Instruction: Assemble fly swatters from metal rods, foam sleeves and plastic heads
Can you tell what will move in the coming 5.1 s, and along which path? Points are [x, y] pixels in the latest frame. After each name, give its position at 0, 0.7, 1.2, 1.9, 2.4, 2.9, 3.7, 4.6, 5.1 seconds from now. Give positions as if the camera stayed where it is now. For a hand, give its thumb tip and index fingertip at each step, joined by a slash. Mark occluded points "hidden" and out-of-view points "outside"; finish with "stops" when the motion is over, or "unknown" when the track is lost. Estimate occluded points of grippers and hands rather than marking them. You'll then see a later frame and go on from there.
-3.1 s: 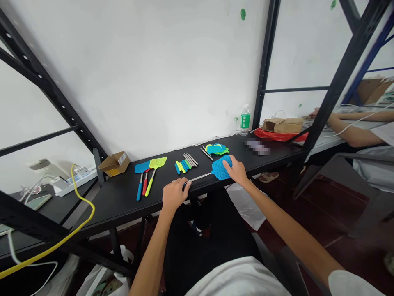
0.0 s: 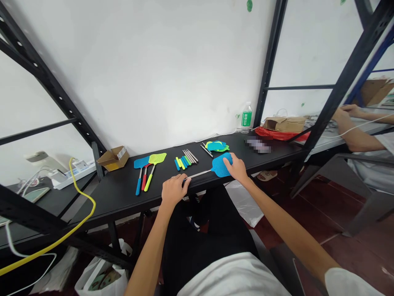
right hand: [225, 158]/[227, 156] [225, 158]/[226, 158] [224, 158]/[226, 159] [228, 159]/[225, 152] [232, 159]/[225, 151] [229, 157]/[224, 153] [228, 159]/[224, 154] [228, 160]/[223, 150] [225, 162]/[226, 166]

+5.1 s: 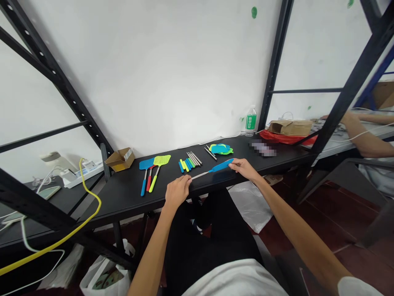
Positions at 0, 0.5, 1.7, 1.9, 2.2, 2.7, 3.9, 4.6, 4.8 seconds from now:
blue fly swatter: [208, 171] [207, 171] [209, 166] [196, 158] [149, 161] [149, 169] [147, 174] stops
left hand: [190, 180]/[191, 180] [189, 180]/[191, 179] [190, 178]/[192, 174] [175, 174]/[176, 168] [141, 180]/[142, 173] [147, 181]/[150, 176] [183, 174]/[181, 169] stops
right hand: [229, 165]/[230, 169] [230, 162]/[227, 160] [232, 154]/[231, 160] [240, 147]/[235, 150] [241, 147]/[237, 151] [241, 151]/[236, 154] [233, 160]/[230, 161] stops

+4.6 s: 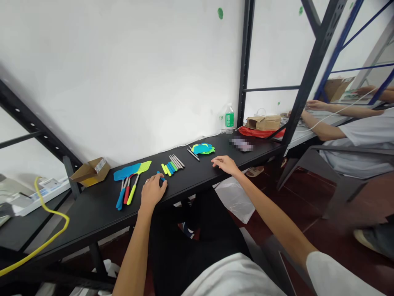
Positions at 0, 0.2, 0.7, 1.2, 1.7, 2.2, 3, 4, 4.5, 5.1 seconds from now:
blue foam sleeve: [161, 177] [161, 177] [162, 182] [160, 182] [158, 183] hidden hidden [160, 188] [160, 189] [161, 192]
metal rod: [193, 155] [193, 155] [193, 155] [193, 155] [193, 155] [193, 155] [194, 157] [214, 155] [212, 161] [199, 165]
left hand: [165, 180]/[163, 176] [165, 180]/[163, 178] [164, 184]/[163, 177] [158, 191]/[162, 183] [157, 193]/[165, 186] [158, 192]/[165, 187] [155, 193]/[164, 185] [163, 186]/[163, 185] [163, 188]/[162, 189] [163, 190]/[163, 192]
right hand: [214, 161]/[211, 162] [214, 161]/[212, 163] [213, 161]/[211, 163] [213, 162]/[211, 164] [206, 168]/[204, 165] [195, 166]/[195, 163] [202, 162]/[201, 165] [206, 157]/[208, 158] [208, 159]/[203, 161] [208, 158]/[203, 162]

